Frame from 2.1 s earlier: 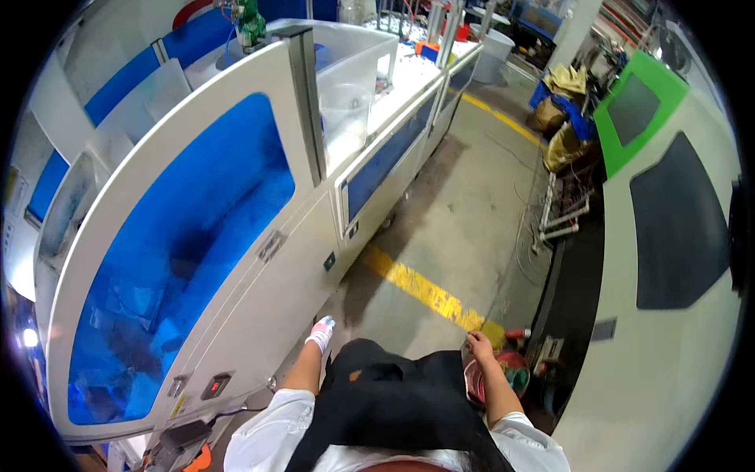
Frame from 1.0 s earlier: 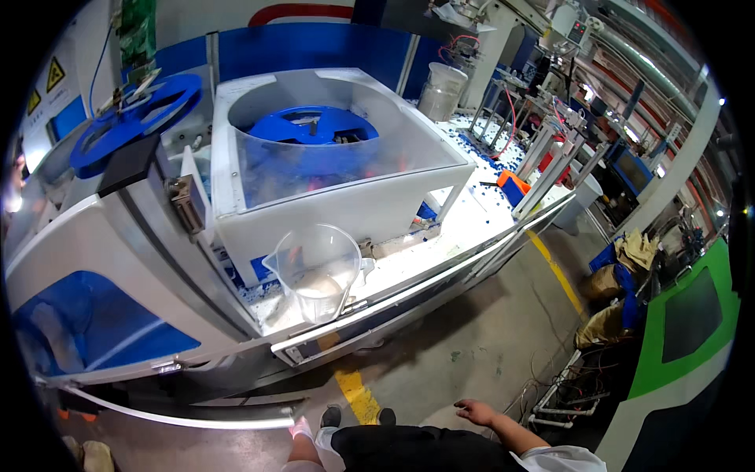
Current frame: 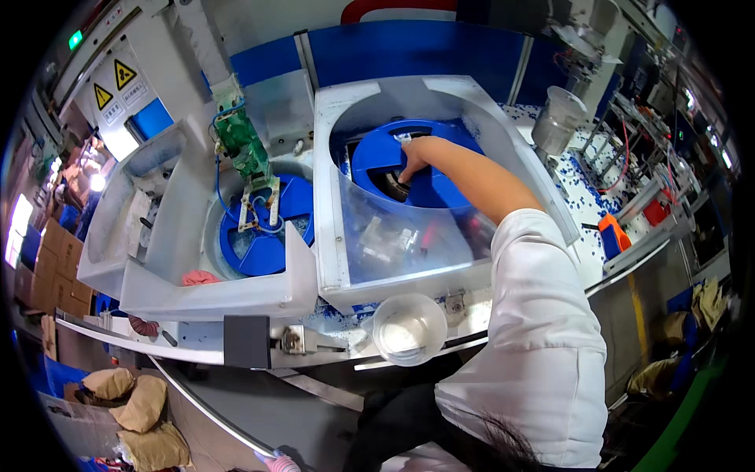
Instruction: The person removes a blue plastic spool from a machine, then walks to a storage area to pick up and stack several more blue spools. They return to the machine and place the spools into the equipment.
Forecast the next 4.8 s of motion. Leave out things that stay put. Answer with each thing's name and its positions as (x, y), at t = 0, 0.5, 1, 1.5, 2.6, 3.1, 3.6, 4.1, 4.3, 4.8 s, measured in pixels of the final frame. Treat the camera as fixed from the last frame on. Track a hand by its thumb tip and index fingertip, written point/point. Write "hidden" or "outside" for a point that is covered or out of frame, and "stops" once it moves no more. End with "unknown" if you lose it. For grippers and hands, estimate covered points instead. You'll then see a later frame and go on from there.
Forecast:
blue plastic spool: (413, 163) (413, 113) (533, 86) (521, 361) (486, 411) (358, 426) (334, 422) (308, 441) (318, 452) (312, 466)
clear plastic measuring jug: (408, 329) (408, 329) (408, 329) (408, 329) (408, 329) (408, 329) (408, 329) (408, 329) (408, 329) (312, 421)
grey cabinet door: (254, 413) (309, 448) (259, 401) (267, 418) (255, 439) (240, 432) stops
left hand: (278, 449)/(257, 444) (275, 450)/(257, 451) (273, 441)/(258, 438) (277, 442)/(255, 437) outside/(241, 470) (310, 446)/(325, 426) (306, 441)/(313, 435) (304, 442)/(306, 443) (306, 453)/(311, 453) (313, 468)/(310, 466)
right hand: (409, 182)/(412, 149) (410, 101)/(407, 68) (577, 53)/(484, 34) (607, 355)/(484, 309) (479, 416)/(481, 410) (350, 422)/(338, 400) (361, 419)/(347, 404) (471, 330)/(471, 320) (460, 308)/(460, 281) (342, 412)/(340, 411)

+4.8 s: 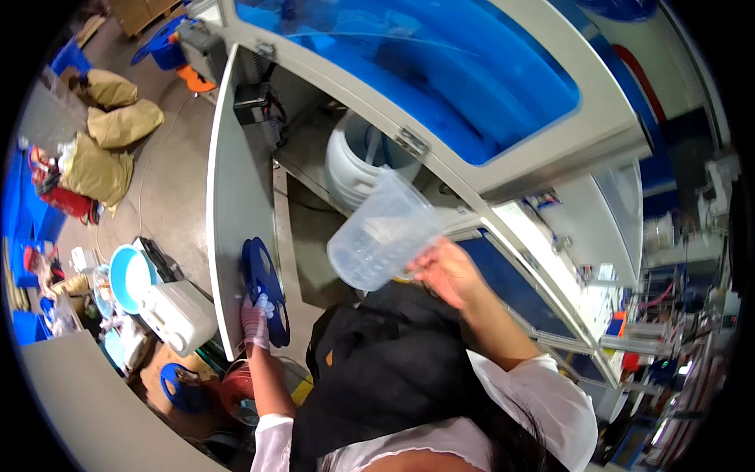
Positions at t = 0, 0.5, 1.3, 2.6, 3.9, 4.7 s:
blue plastic spool: (265, 291) (255, 301) (265, 276) hidden (366, 227) (379, 239)
clear plastic measuring jug: (383, 234) (369, 140) hidden (408, 181) (605, 85) (676, 182)
left hand: (261, 296)/(257, 290) (254, 320)/(253, 313) (257, 289)/(261, 294) (212, 322)/(205, 315) (380, 225)/(374, 192) (364, 220)/(363, 196)
right hand: (441, 246)/(434, 244) (376, 149)/(374, 152) (374, 178)/(375, 179) (418, 200)/(418, 201) (624, 102)/(624, 107) (679, 218)/(674, 215)

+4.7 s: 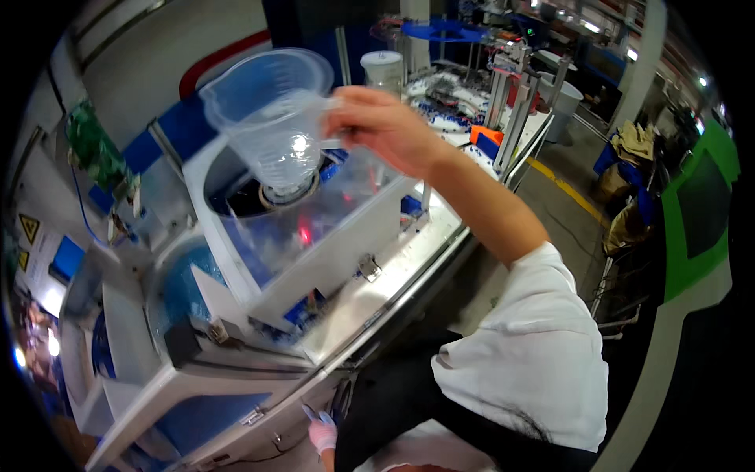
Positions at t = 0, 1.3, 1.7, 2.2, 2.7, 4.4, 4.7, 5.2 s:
blue plastic spool: (342, 401) outside outside outside outside outside outside outside
left hand: (322, 414)/(302, 407) outside outside outside outside outside outside outside
right hand: (333, 112)/(328, 123) (326, 466)/(316, 462) (281, 470)/(284, 464) outside outside outside outside outside

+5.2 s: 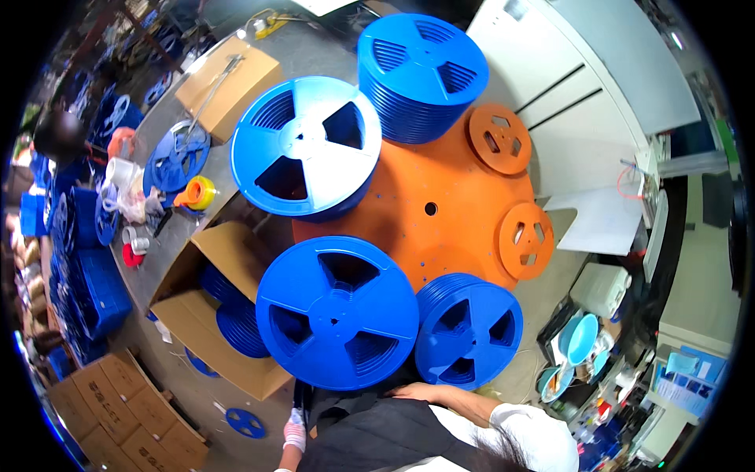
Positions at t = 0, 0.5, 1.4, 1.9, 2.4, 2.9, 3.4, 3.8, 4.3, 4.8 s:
blue plastic spool: (301, 399) hidden hidden hidden hidden hidden hidden hidden hidden (345, 417)
left hand: (295, 410)/(303, 416) (305, 427)/(311, 434) (313, 419)/(320, 427) (326, 429)/(334, 436) (319, 431)/(326, 438) (308, 427)/(310, 432) (317, 420)/(314, 425) (314, 405)/(308, 410) (326, 416)/(318, 420) (341, 416)/(335, 423)
right hand: (394, 404)/(383, 398) (408, 404)/(406, 395) (395, 420)/(396, 412) (395, 418)/(399, 413) (384, 418)/(390, 412) (391, 430)/(382, 426) (409, 428)/(399, 422) (424, 415)/(412, 408) (434, 406)/(424, 401) (493, 382)/(488, 380)

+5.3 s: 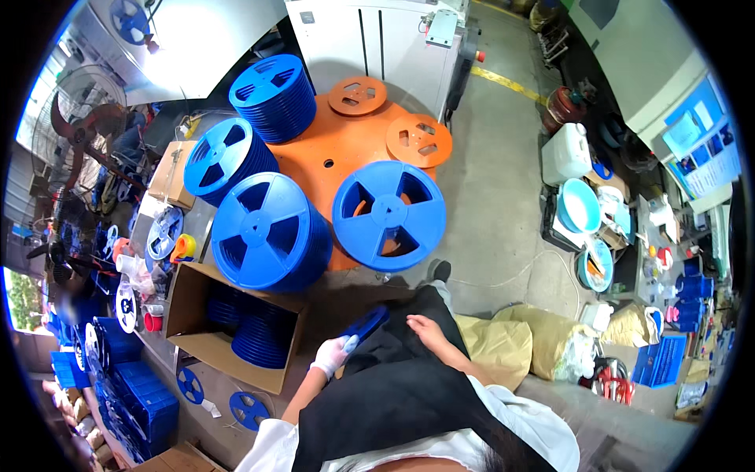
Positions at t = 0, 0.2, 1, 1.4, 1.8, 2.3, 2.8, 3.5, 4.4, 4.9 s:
blue plastic spool: (363, 329) (366, 336) (466, 339) (495, 354) (481, 349) (471, 363) (473, 369) (426, 397) (452, 441) hidden
yellow woven sack: (495, 348) (495, 348) (495, 348) (495, 348) (495, 348) (495, 348) (495, 348) (429, 381) (460, 420) (473, 410)
left hand: (358, 339)/(352, 347) (384, 345)/(371, 350) (425, 392)/(440, 378) (434, 345)/(441, 316) (437, 320)/(439, 305) (387, 335)/(385, 323) (377, 346)/(371, 342) (463, 361)/(466, 355) (485, 390)/(481, 395) (475, 377)/(488, 366)
right hand: (411, 319)/(409, 316) (415, 327)/(403, 334) (504, 382)/(503, 371) (521, 403)/(521, 392) (509, 397)/(508, 385) (490, 381)/(492, 378) (485, 383)/(488, 384) (415, 413)/(419, 414) (446, 449)/(447, 448) (497, 434)/(503, 432)

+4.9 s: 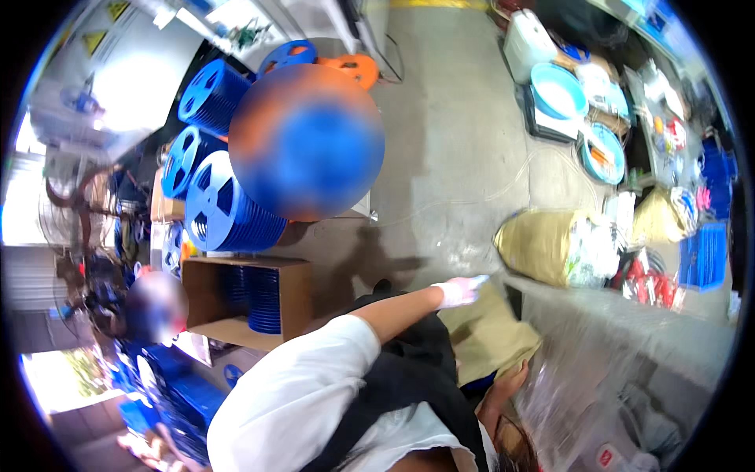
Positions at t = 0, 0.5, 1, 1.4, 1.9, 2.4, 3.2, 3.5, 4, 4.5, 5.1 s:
yellow woven sack: (486, 336) (372, 227) (372, 227) (372, 227) (372, 227) hidden hidden hidden hidden hidden hidden
stack of blue spools: (321, 153) (321, 153) (339, 147) (356, 152) (351, 151) (281, 248) (294, 312) (301, 302) (351, 264) (362, 282) (319, 282)
left hand: (470, 294)/(483, 279) (284, 348)/(280, 343) (309, 348)/(306, 345) (336, 357)/(333, 351) (347, 369)/(340, 362) (255, 314)/(246, 295) (275, 256)/(294, 240) (272, 244)/(290, 234) (283, 244)/(302, 232) (286, 264)/(298, 248) (327, 367)/(320, 329)
right hand: (516, 362)/(524, 357) (362, 218)/(361, 199) (358, 208)/(364, 197) (364, 211)/(365, 200) (353, 208)/(356, 200) (275, 278)/(286, 263) (307, 402)/(310, 369) (304, 403)/(293, 344) (369, 261)/(334, 236) (407, 251)/(389, 259) (375, 293)/(356, 281)

